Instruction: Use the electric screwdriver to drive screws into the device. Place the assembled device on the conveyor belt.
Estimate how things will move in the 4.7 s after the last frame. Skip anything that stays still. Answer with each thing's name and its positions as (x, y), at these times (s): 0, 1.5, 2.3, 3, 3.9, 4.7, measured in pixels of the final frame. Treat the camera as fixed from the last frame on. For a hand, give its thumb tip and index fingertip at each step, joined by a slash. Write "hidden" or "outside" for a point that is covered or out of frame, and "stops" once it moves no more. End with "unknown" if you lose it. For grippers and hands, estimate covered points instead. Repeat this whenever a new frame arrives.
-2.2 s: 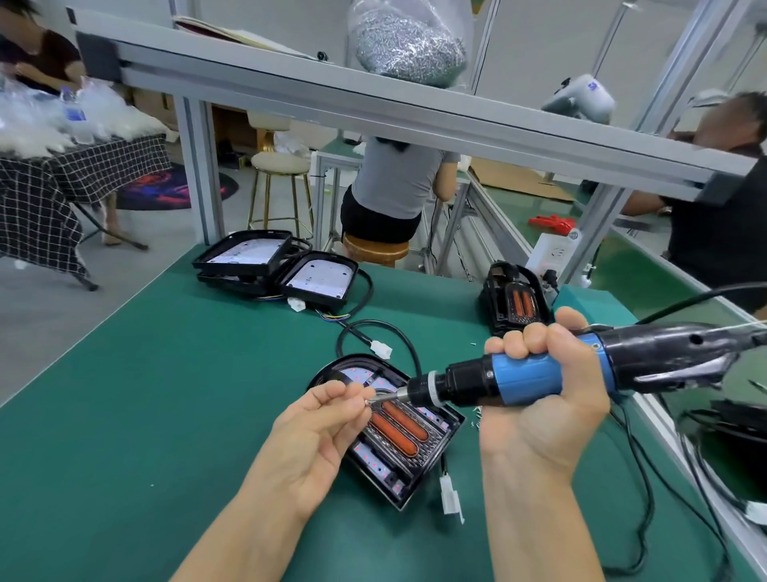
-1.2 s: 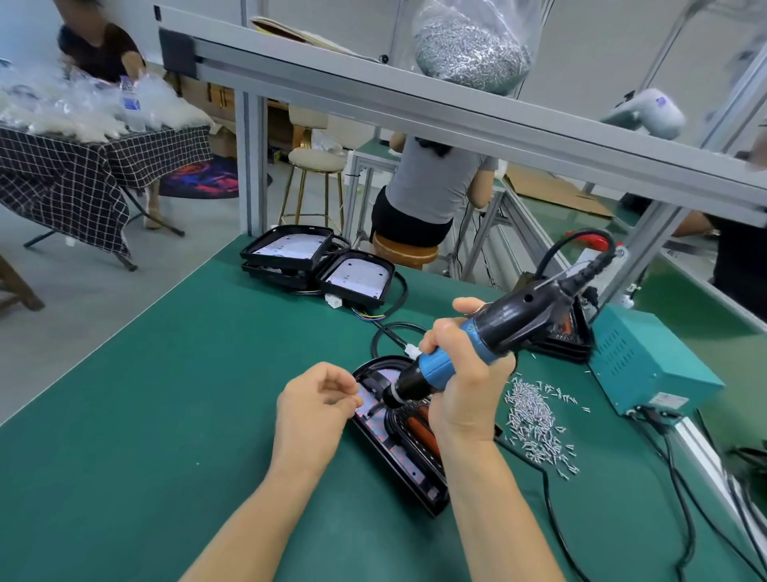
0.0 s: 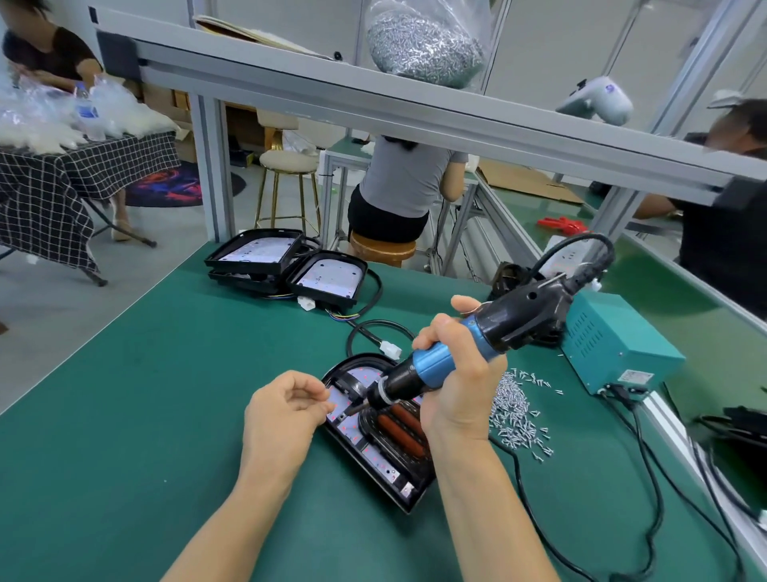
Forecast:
blue and black electric screwdriver: (453, 352) outside (720, 475) (624, 447) (613, 427) (623, 449)
left hand: (329, 410)/(325, 397) (521, 446)/(545, 442) (562, 531)/(632, 559) (577, 540)/(643, 554) (522, 490)/(595, 487) (484, 429)/(491, 403)
right hand: (429, 324)/(450, 304) (740, 399)/outside (656, 423)/(681, 449) (582, 408)/(616, 430) (584, 410)/(626, 431) (562, 417)/(559, 407)

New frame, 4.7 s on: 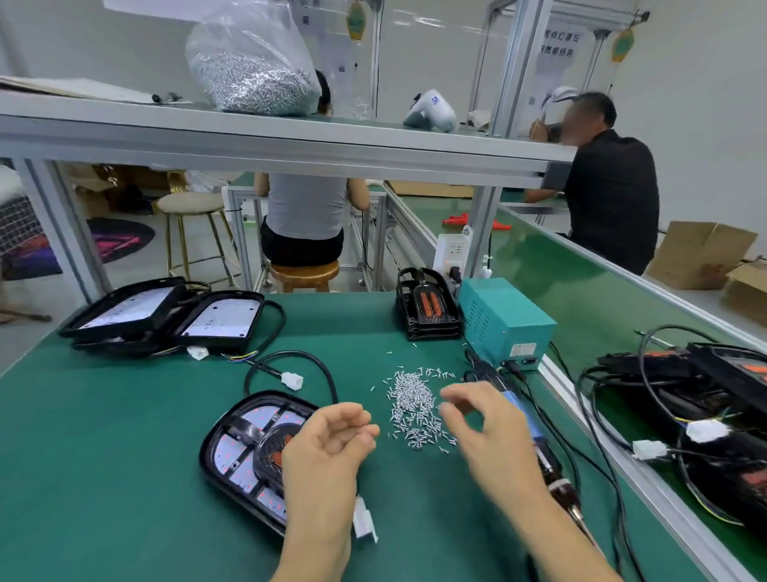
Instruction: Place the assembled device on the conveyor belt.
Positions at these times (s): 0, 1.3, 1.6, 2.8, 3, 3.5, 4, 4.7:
assembled black lamp with orange reflectors: (271, 458) (271, 458) (271, 458) (261, 456) (264, 459) (288, 459) (324, 435) (421, 397)
left hand: (368, 441)/(366, 414) (263, 452)/(279, 416) (243, 471)/(191, 440) (243, 453)/(248, 434) (248, 456)/(250, 437) (275, 462)/(267, 429) (222, 378)/(240, 364) (363, 367)/(366, 351)
right hand: (442, 408)/(435, 399) (382, 459)/(377, 474) (365, 443)/(368, 430) (368, 442)/(382, 443) (380, 425)/(382, 431) (348, 418)/(340, 412) (352, 400)/(336, 383) (458, 385)/(438, 373)

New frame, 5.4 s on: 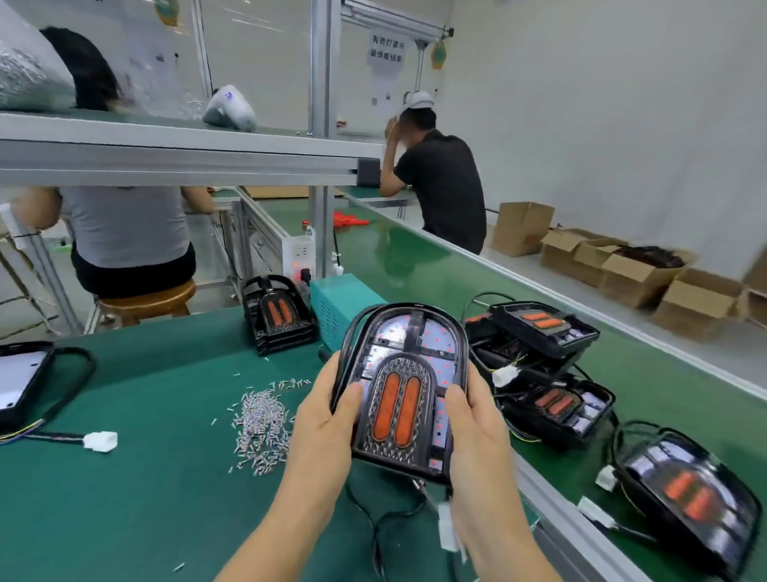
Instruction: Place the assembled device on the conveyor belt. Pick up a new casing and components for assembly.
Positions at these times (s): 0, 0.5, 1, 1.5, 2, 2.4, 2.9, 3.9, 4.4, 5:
assembled black lamp with orange reflectors: (405, 390) (599, 431) (657, 415) (636, 411) (630, 405) (633, 412) (629, 411) (625, 415) (625, 415) hidden
left hand: (357, 380)/(364, 343) (538, 402)/(563, 367) (617, 436)/(613, 392) (598, 462)/(617, 415) (577, 488)/(585, 425) (561, 489)/(580, 423) (546, 479)/(563, 423) (354, 424)/(362, 382) (195, 477)/(203, 428) (67, 497)/(69, 447)
right hand: (445, 379)/(441, 345) (651, 448)/(663, 415) (705, 444)/(704, 420) (681, 443)/(686, 432) (615, 409)/(620, 387) (609, 433)/(591, 386) (623, 438)/(600, 385) (371, 427)/(361, 386) (199, 480)/(193, 434) (121, 519)/(157, 548)

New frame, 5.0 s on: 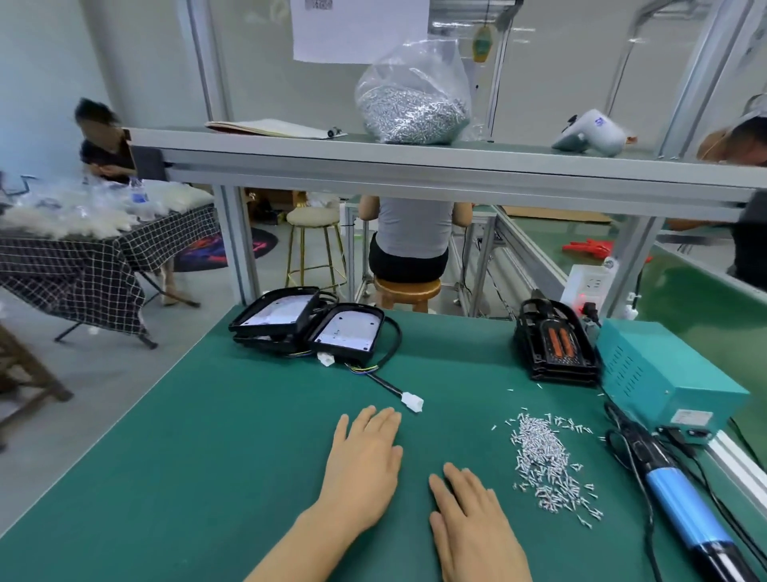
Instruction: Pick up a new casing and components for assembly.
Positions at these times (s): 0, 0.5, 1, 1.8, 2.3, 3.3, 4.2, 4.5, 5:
black casing with white LED board: (277, 311) (277, 311) (276, 309) (342, 330) (387, 385) (398, 453) (405, 462) stops
left hand: (394, 435)/(396, 397) (305, 341)/(286, 302) (283, 324)/(285, 324) (345, 374)/(354, 376) (324, 372)/(322, 359) (377, 431)/(370, 398) stops
right hand: (443, 480)/(439, 513) (432, 478)/(431, 495) (425, 478)/(418, 465) (397, 405)/(397, 390) (397, 407)/(387, 396) (438, 450)/(426, 436) (517, 358)/(534, 337) (519, 360)/(525, 323) (544, 354)/(538, 346)

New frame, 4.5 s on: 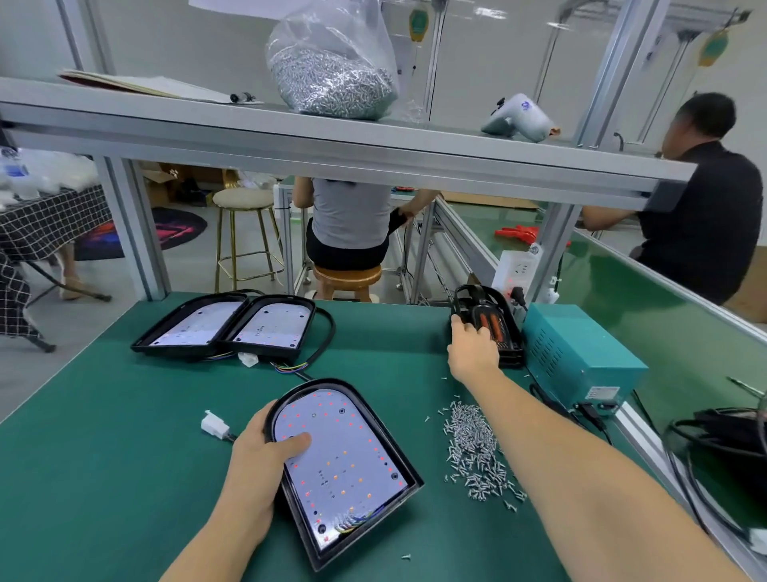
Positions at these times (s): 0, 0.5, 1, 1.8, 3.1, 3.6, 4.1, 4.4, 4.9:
black casing with white LED board: (342, 466) (341, 465) (338, 462) (331, 461) (329, 479) (354, 485) (364, 500) stops
black cover frame with orange reflectors: (488, 320) (484, 320) (396, 341) (331, 468) (335, 475) (361, 480) (371, 498) stops
left hand: (309, 444)/(305, 406) (309, 442)/(304, 404) (297, 418)/(300, 406) (266, 411)/(299, 415) (282, 419)/(302, 421) (291, 427)/(281, 443) (440, 509)/(434, 514) (410, 557)/(429, 550) outside
right hand: (455, 349)/(460, 312) (478, 343)/(473, 335) (404, 389)/(398, 368) outside/(313, 535) (381, 430)/(366, 412) (395, 436)/(385, 436) (523, 455)/(509, 451) (448, 516)/(431, 508) (509, 488)/(493, 475)

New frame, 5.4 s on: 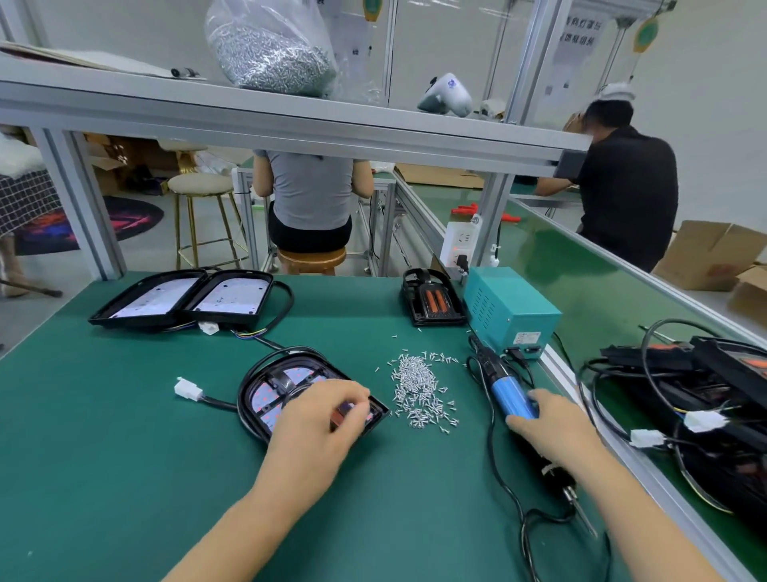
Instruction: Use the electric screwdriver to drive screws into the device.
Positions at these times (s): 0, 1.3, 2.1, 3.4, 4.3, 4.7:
blue and black electric screwdriver: (515, 402) (554, 341) (473, 299) (472, 305) (451, 300) (410, 301)
left hand: (363, 405)/(370, 418) (325, 371)/(333, 378) (322, 385)/(331, 374) (325, 387)/(331, 374) (248, 370)/(235, 362) (266, 367)/(237, 366)
right hand: (508, 419)/(525, 407) (525, 317)/(508, 312) (439, 263)/(458, 248) (438, 275)/(456, 258) (420, 274)/(439, 259) (382, 280)/(401, 266)

